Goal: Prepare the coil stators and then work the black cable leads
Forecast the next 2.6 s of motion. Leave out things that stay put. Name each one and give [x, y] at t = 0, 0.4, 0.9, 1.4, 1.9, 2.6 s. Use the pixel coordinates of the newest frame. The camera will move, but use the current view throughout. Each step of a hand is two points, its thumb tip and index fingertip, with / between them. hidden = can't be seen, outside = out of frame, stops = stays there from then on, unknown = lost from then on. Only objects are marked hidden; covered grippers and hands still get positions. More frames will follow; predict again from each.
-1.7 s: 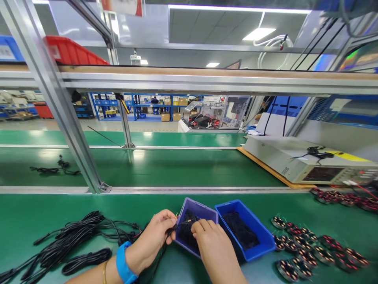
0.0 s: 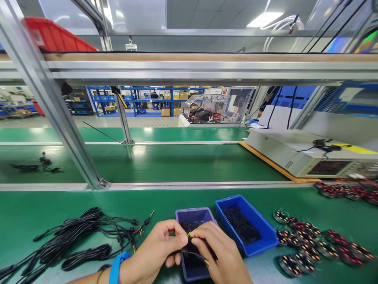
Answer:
left hand: [193, 237]/[183, 240] [194, 239]/[184, 243] [195, 240]/[185, 245] [190, 246]/[183, 246] stops
right hand: [197, 233]/[191, 240] [204, 229]/[198, 236] [199, 232]/[188, 235] [195, 235]/[189, 244] [201, 231]/[193, 240] [196, 241]/[188, 247]

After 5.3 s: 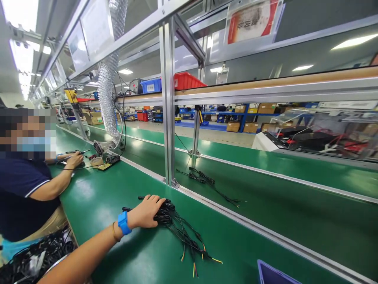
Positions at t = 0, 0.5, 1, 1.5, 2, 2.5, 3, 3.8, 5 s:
black cable with colored leads: hidden hidden [145, 277] outside outside outside outside outside outside
bundle of black cables: [165, 213] [158, 216] [154, 209] stops
left hand: [153, 219]/[166, 201] [149, 226]/[159, 222] outside/[202, 279] outside outside outside outside outside outside

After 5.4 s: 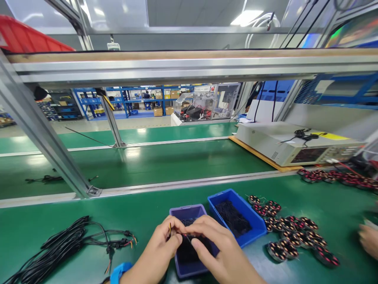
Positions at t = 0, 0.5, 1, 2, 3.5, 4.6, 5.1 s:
black cable with colored leads: [177, 240] [178, 238] [176, 244] [182, 262] [182, 265] [183, 269] [180, 266]
left hand: [187, 229]/[183, 236] [190, 233]/[179, 234] [179, 227]/[177, 232] [191, 236]/[182, 244] [190, 237]/[183, 246] [191, 237]/[183, 246] [192, 239]/[183, 248]
right hand: [195, 237]/[184, 231] [190, 238]/[183, 238] [188, 243]/[191, 245] [197, 224]/[191, 229] [191, 226]/[184, 232] [192, 225]/[187, 230] [198, 230]/[189, 238]

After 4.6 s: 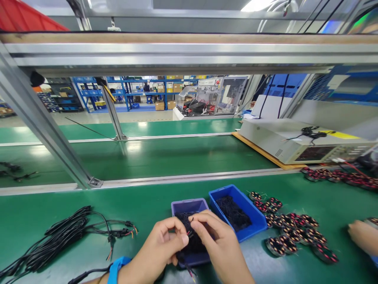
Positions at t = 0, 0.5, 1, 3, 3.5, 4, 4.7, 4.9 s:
black cable with colored leads: [182, 259] [179, 256] [180, 258] [125, 161] stops
black cable with colored leads: hidden hidden hidden hidden [107, 218] [100, 201] [174, 227] [173, 231]
left hand: [192, 231]/[184, 238] [193, 233]/[183, 240] [195, 234]/[184, 241] [129, 191]/[142, 186] [112, 217]/[115, 219] [108, 201]/[116, 202] [184, 218]/[181, 225] [184, 224]/[181, 227]
right hand: [193, 218]/[188, 223] [199, 223]/[191, 231] [199, 225]/[190, 234] unknown

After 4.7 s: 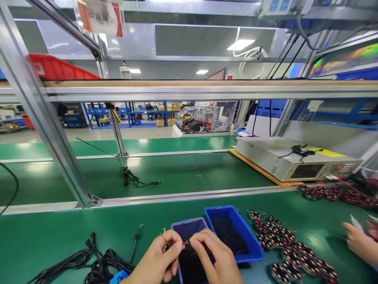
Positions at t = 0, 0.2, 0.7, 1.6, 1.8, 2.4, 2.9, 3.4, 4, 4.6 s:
black cable with colored leads: [172, 248] [171, 252] [171, 253] [171, 254] [171, 255] [172, 254] [173, 257] [174, 258] [172, 255] [180, 267]
left hand: [182, 237]/[180, 247] [182, 243]/[180, 249] [182, 244]/[180, 251] [182, 247]/[177, 255] [183, 248]/[178, 255] [185, 248]/[179, 257] [187, 253]/[180, 259] [188, 252]/[180, 260] [185, 255]/[178, 248] [184, 254]/[184, 264]
right hand: [195, 237]/[190, 248] [196, 240]/[191, 249] [194, 241]/[189, 252] [193, 239]/[190, 250] [192, 239]/[190, 254] [189, 243]/[185, 254] [188, 240]/[187, 257] [187, 242]/[186, 260] [188, 254]/[182, 261] [192, 251]/[190, 263]

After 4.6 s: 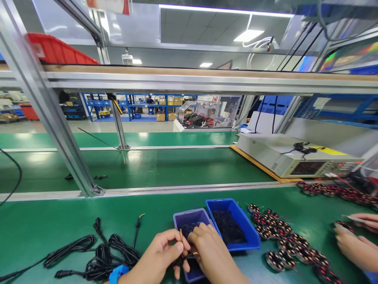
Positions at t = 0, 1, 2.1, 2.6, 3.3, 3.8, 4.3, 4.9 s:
black cable with colored leads: [183, 252] [183, 251] [183, 258] [184, 262] [185, 256] [187, 264] [188, 266] [188, 267]
left hand: [187, 241]/[187, 250] [190, 244]/[184, 251] [194, 244]/[183, 254] [195, 250]/[184, 258] [192, 243]/[184, 252] [193, 256]/[185, 262] stops
right hand: [193, 239]/[190, 249] [201, 236]/[198, 242] [198, 236]/[197, 231] [197, 239]/[199, 247] [190, 239]/[192, 247] [195, 231]/[195, 239] [196, 230]/[196, 242] [193, 233]/[194, 245]

